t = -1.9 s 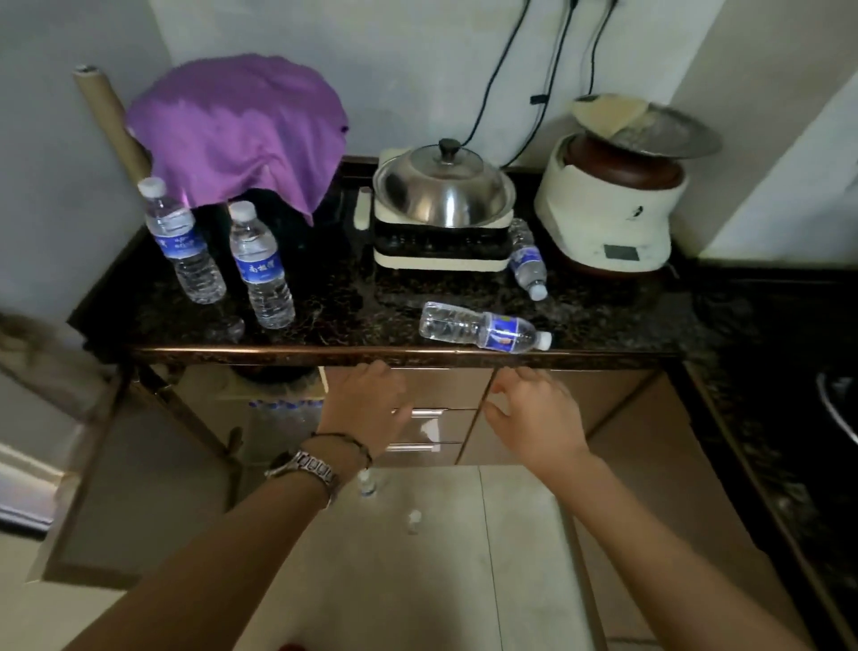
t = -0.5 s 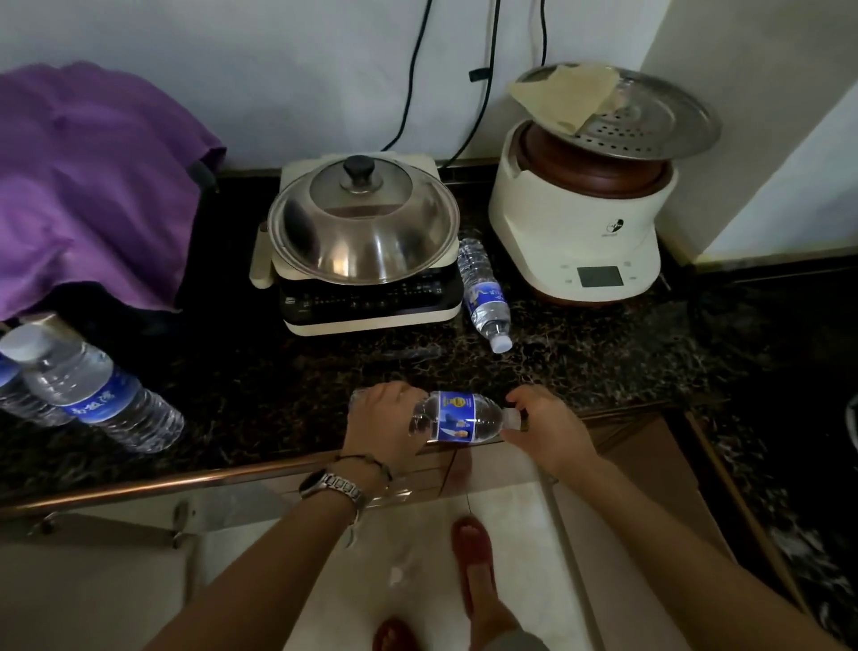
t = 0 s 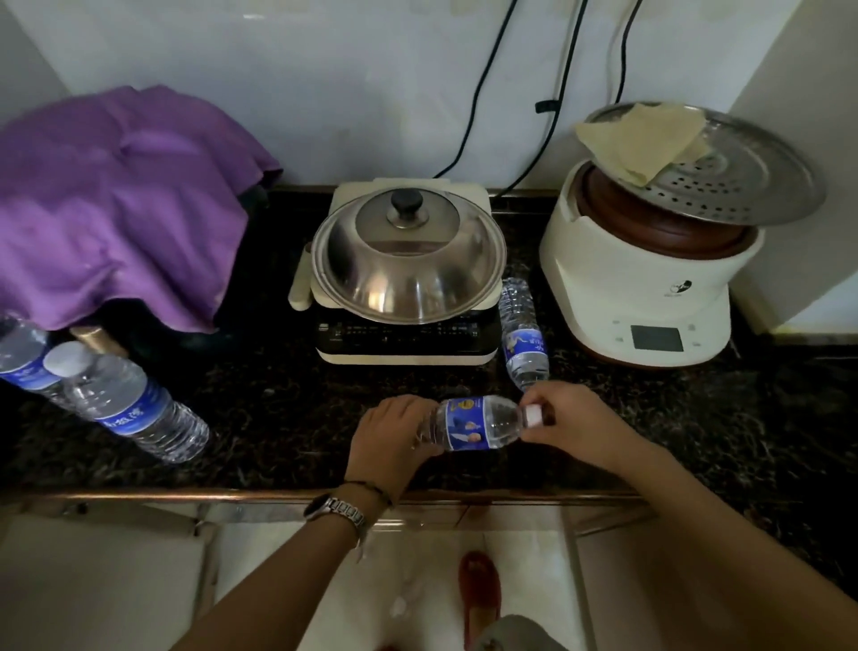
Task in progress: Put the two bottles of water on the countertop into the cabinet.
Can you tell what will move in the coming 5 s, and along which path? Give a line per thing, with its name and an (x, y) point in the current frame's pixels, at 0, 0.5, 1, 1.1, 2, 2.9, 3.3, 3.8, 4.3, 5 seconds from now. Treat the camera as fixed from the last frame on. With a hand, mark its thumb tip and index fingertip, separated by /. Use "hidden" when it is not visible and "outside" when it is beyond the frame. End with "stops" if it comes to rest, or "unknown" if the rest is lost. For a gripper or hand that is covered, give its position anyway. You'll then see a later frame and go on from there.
water bottle with blue label: (459, 424) (410, 368) (350, 374) stops
water bottle with blue label: (521, 336) (521, 336) (521, 336) (521, 336) (521, 336) (521, 336) (524, 352) (516, 377) (465, 380) (450, 359)
left hand: (442, 452)/(432, 414) (412, 398)/(389, 369) (370, 401)/(331, 364) (369, 399)/(329, 364) (486, 440)/(472, 421) (547, 401)/(523, 390) (535, 418)/(515, 400) (524, 412)/(505, 385) (481, 356)/(463, 329) (453, 364)/(438, 319)
right hand: (523, 434)/(523, 416) (440, 352)/(435, 317) (341, 349)/(335, 313) (338, 346)/(334, 310) (566, 400)/(564, 374) (609, 378)/(599, 352) (585, 387)/(574, 357) (510, 409)/(516, 355) (461, 403)/(473, 356) (444, 378)/(461, 341)

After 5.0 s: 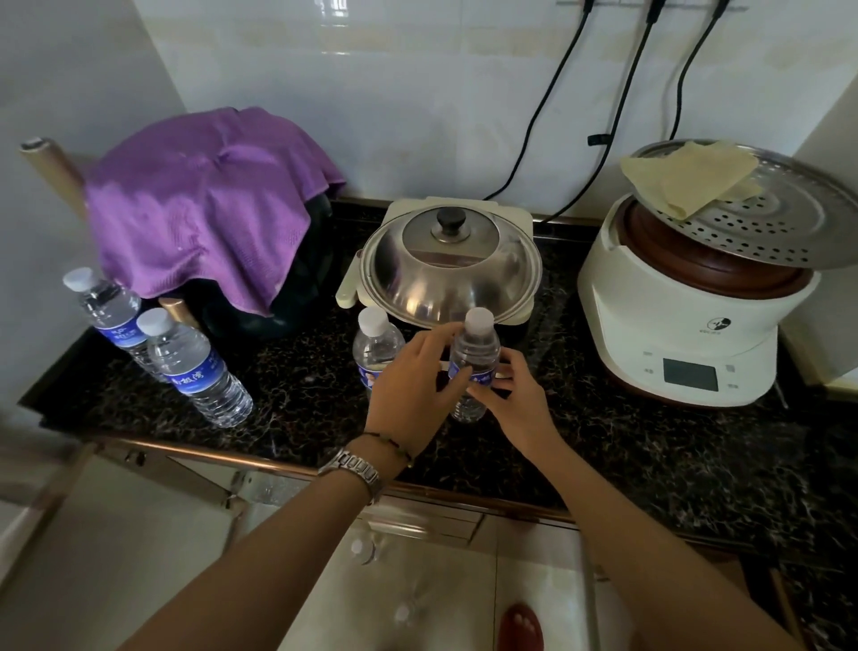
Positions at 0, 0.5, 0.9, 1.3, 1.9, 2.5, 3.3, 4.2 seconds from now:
water bottle with blue label: (377, 358) (377, 358) (383, 367) (385, 364) (369, 385) (214, 508) (42, 617) (195, 551)
water bottle with blue label: (473, 366) (474, 365) (477, 363) (478, 365) (476, 396) (378, 453) (194, 548) (248, 540)
left hand: (471, 366)/(462, 324) (382, 409)/(348, 372) (405, 398)/(358, 348) (411, 389)/(363, 343) (395, 404)/(347, 353) (255, 522)/(169, 472) (80, 625)/(7, 585) (217, 557)/(178, 535)
right hand: (464, 383)/(486, 351) (451, 403)/(499, 362) (441, 387)/(491, 349) (442, 378)/(493, 347) (440, 406)/(488, 372) (331, 485)/(379, 420) (138, 581)/(177, 520) (225, 554)/(249, 520)

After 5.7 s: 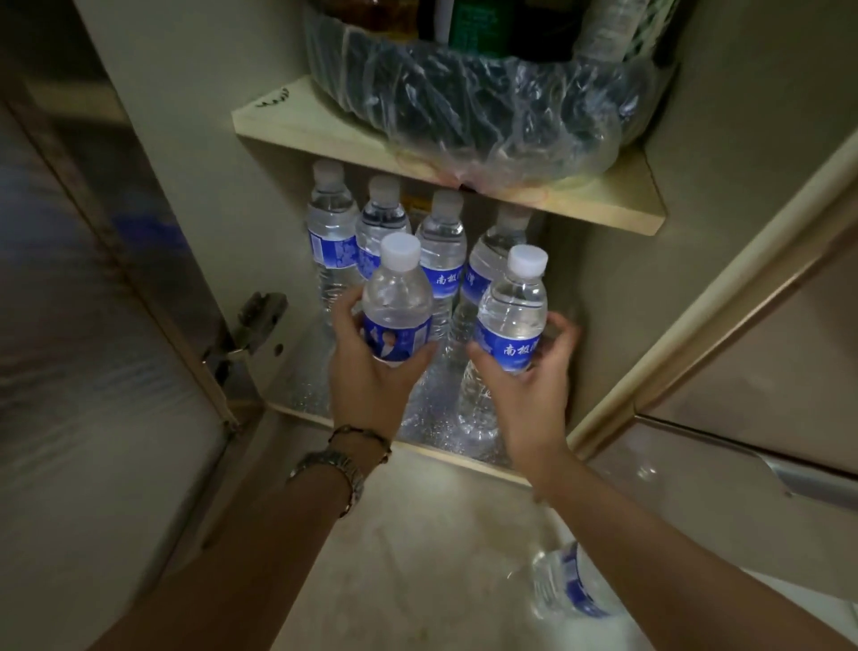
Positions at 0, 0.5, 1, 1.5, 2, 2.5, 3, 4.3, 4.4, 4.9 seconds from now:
water bottle with blue label: (397, 326) (401, 321) (397, 325) (400, 324) (400, 324) (400, 324) (400, 324) (362, 301) (353, 296) (320, 281)
water bottle with blue label: (505, 342) (516, 330) (516, 336) (517, 335) (536, 322) (543, 306) stops
left hand: (437, 343)/(374, 290) (442, 345)/(380, 285) (417, 366)/(373, 309) (420, 401)/(379, 349) (451, 421)/(435, 378) (447, 417)/(432, 380) (445, 415)/(431, 380) (354, 323)/(338, 262) (346, 322)/(329, 257) (319, 363)/(308, 310)
right hand: (468, 348)/(531, 311) (477, 338)/(544, 310) (472, 386)/(535, 359) (446, 397)/(463, 366) (475, 393)/(498, 359) (484, 383)/(508, 345) (490, 385)/(508, 346) (354, 373)/(387, 325) (346, 367)/(380, 320) (322, 348)/(354, 304)

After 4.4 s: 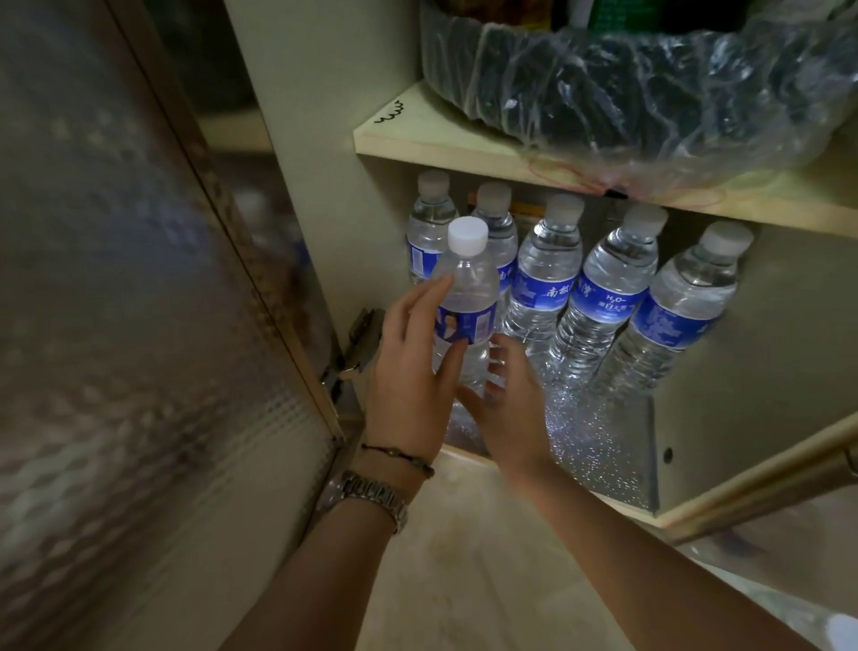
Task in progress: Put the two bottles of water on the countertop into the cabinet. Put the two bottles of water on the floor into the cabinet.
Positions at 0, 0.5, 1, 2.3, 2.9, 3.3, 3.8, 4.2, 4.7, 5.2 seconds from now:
water bottle with blue label: (465, 314) (430, 299) (419, 294) stops
water bottle with blue label: hidden hidden hidden outside outside outside outside outside (544, 570) (543, 576)
water bottle with blue label: (794, 615) (794, 615) (794, 615) (794, 615) (794, 615) outside outside (558, 640) (444, 600) (444, 586)
left hand: (456, 341)/(442, 273) (427, 383)/(416, 328) (419, 403)/(413, 348) (518, 566)/(534, 517) outside outside (756, 638)/(764, 594) (548, 560)/(556, 523) (447, 524)/(453, 489) (457, 528)/(445, 484)
right hand: (447, 384)/(481, 335) (422, 364)/(454, 318) (409, 357)/(444, 310) (687, 560)/(674, 506) outside outside outside outside (546, 562)/(569, 528) (528, 624)/(556, 525)

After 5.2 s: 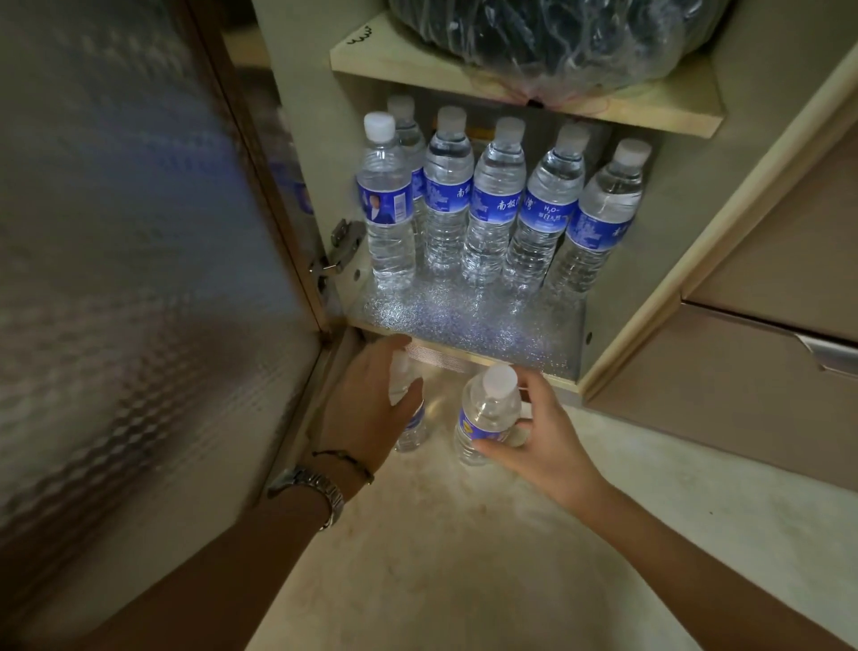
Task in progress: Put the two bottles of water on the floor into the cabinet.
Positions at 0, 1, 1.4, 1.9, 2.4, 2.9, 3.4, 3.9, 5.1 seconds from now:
water bottle with blue label: (485, 416) (495, 259) (464, 238) (437, 222) stops
water bottle with blue label: (408, 403) (402, 396) (404, 385) (403, 378) (401, 378) (401, 380) (398, 393) (401, 393) (525, 275)
left hand: (419, 378)/(410, 349) (421, 382)/(404, 345) (423, 376)/(407, 347) (423, 375)/(408, 351) (420, 374)/(402, 344) (421, 378)/(404, 345) (421, 380)/(401, 341) (417, 385)/(398, 351) (402, 405)/(389, 375)
right hand: (471, 443)/(494, 375) (463, 270)/(510, 221) (435, 250)/(476, 208) (412, 239)/(459, 195) (421, 275)/(455, 242) (424, 272)/(458, 237) (414, 440)/(421, 381) (385, 434)/(411, 387) (491, 297)/(542, 267)

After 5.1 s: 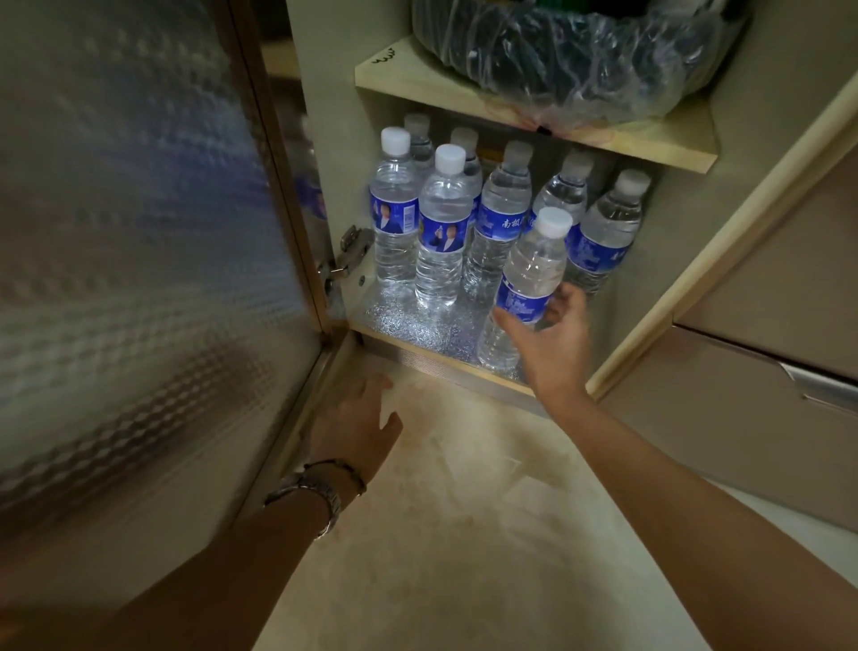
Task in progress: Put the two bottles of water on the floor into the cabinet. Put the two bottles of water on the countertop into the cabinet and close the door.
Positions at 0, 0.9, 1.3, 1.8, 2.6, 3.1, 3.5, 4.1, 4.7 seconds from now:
water bottle with blue label: (526, 291) (501, 269) (490, 254) (489, 249) (489, 249) (489, 249) (489, 249) hidden hidden
left hand: (397, 410)/(387, 380) (404, 420)/(400, 392) (398, 421)/(395, 396) (392, 414)/(392, 387) (393, 438)/(395, 411) (549, 78)/(512, 86) unknown
right hand: (492, 310)/(542, 285) (480, 321)/(514, 294) (470, 307)/(504, 281) (478, 339)/(496, 317) (507, 398)/(514, 369) (731, 149)/(713, 131) unknown

